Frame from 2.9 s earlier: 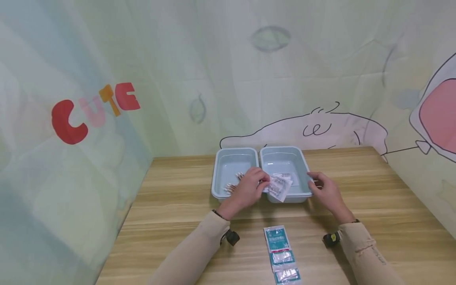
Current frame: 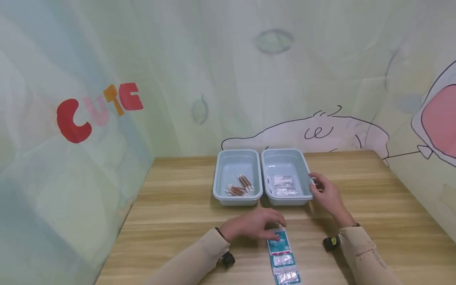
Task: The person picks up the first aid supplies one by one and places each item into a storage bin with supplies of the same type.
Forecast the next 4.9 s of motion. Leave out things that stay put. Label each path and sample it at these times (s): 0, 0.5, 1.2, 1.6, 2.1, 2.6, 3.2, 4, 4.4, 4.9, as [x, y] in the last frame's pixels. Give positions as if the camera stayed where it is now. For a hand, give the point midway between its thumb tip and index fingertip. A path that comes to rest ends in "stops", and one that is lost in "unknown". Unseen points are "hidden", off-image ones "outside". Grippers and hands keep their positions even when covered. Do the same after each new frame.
teal and white bandage packet: [280, 248] [280, 248] [280, 248] [280, 248] [280, 249] [276, 250] [276, 249] [279, 247] [281, 241] [285, 227]
left hand: [273, 231] [272, 235] [272, 240] [272, 242] [270, 241] [269, 240] [268, 239] [270, 234] [272, 229] [274, 217]

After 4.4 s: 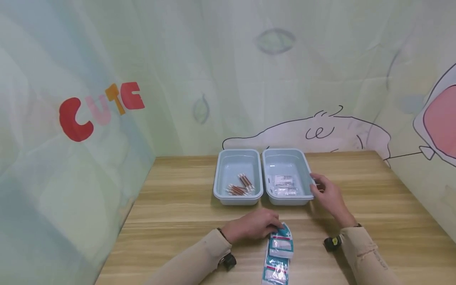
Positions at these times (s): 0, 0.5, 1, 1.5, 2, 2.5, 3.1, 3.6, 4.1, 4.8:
teal and white bandage packet: [281, 241] [285, 227] [289, 222] [291, 217] [292, 211] [292, 208] [293, 205] [292, 198] [288, 191] [284, 189]
left hand: [272, 228] [274, 217] [276, 213] [277, 208] [277, 201] [278, 199] [278, 196] [276, 189] [272, 182] [270, 177]

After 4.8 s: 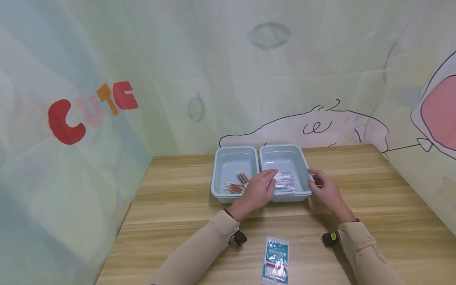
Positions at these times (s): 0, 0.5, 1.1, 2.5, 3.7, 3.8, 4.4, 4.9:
left hand: [268, 175] [270, 178] [274, 192] [273, 215] [274, 258] [273, 260] [269, 264] [267, 264]

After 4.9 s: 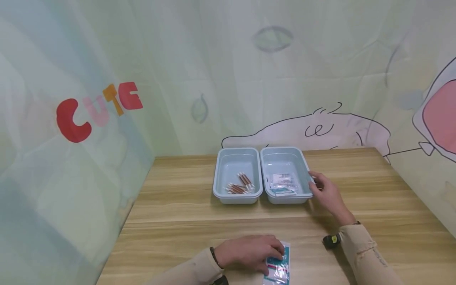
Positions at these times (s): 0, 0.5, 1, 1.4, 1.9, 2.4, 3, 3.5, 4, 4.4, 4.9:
teal and white bandage packet: [277, 264] [278, 265] [278, 265] [279, 265] [280, 264] [279, 259] [283, 252] [285, 240] [286, 214] [284, 205] [285, 203]
left hand: [267, 265] [268, 262] [269, 261] [269, 262] [270, 261] [269, 254] [271, 246] [273, 237] [273, 214] [272, 204] [273, 203]

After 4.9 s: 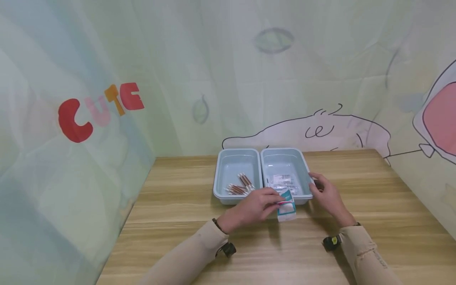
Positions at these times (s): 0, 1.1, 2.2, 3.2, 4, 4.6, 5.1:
teal and white bandage packet: [286, 204] [286, 199] [284, 193] [283, 190] [284, 187] stops
left hand: [273, 204] [273, 198] [273, 192] [273, 189] [272, 186] [272, 186] [269, 178]

